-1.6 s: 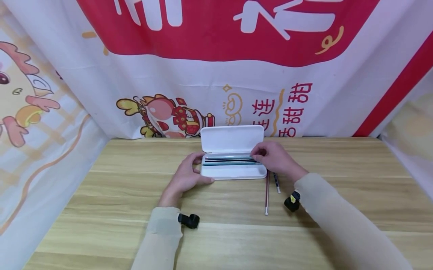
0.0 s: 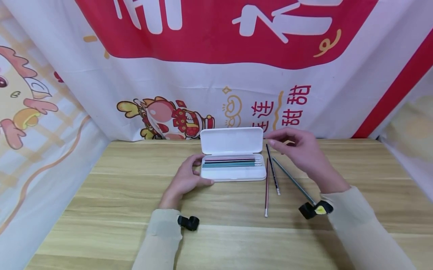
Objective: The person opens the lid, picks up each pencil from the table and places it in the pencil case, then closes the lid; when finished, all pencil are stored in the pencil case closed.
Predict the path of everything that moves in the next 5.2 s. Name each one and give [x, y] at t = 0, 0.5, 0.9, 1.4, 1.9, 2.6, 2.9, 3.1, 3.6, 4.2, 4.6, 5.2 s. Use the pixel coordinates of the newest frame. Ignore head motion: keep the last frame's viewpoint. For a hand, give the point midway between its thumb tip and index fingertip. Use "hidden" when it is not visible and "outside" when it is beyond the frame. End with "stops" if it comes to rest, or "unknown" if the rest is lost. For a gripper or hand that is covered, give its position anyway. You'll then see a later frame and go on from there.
teal striped pencil: [295, 182] [295, 182] [295, 182] [295, 182] [296, 184] [297, 182] [297, 172] [296, 164] [284, 163] [262, 153] [242, 156] [233, 159]
right hand: [264, 138] [283, 156] [293, 169] [304, 189] [302, 198] [305, 200] [306, 192] [306, 184] [304, 173] [284, 159] [262, 155] [248, 155]

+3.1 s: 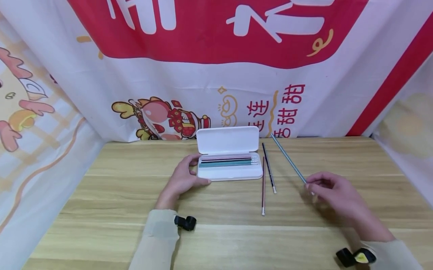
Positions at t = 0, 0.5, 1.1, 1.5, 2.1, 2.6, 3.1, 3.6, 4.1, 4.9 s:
teal striped pencil: [292, 163] [280, 162] [257, 152] [238, 155] [229, 159] [228, 160] [228, 161] [228, 161] [228, 161] hidden
right hand: [302, 183] [299, 171] [279, 157] [258, 154] [244, 155] [244, 156] [257, 146] [270, 154] [272, 171] [269, 179]

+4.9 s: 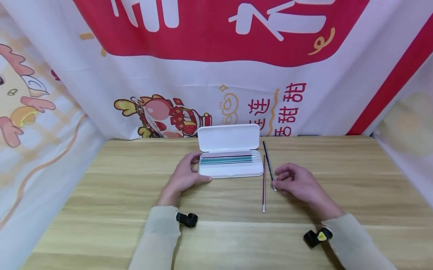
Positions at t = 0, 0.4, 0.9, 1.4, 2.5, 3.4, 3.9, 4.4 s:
dark blue pencil: [269, 166] [270, 166] [270, 166] [270, 167] [269, 146] [233, 148] [232, 154] [231, 155]
right hand: [269, 177] [269, 180] [271, 182] [274, 184] [279, 167] [256, 153] stops

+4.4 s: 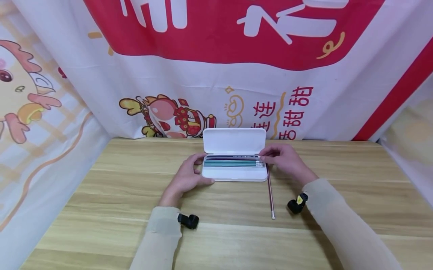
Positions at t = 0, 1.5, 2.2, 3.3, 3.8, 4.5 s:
red striped pencil: [270, 189] [270, 189] [270, 189] [281, 177] [285, 162] [258, 149]
right hand: [257, 157] [273, 161] [271, 189] [283, 190] [288, 178] [274, 158]

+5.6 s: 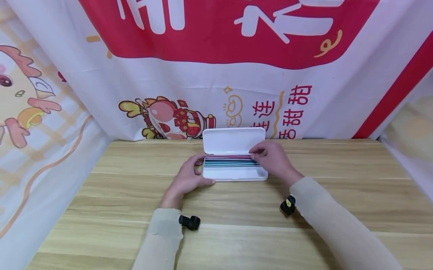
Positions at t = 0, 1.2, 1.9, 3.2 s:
white pencil case: [235, 157] [234, 157] [236, 158] [236, 165]
right hand: [247, 154] [256, 151] [266, 138] [259, 162]

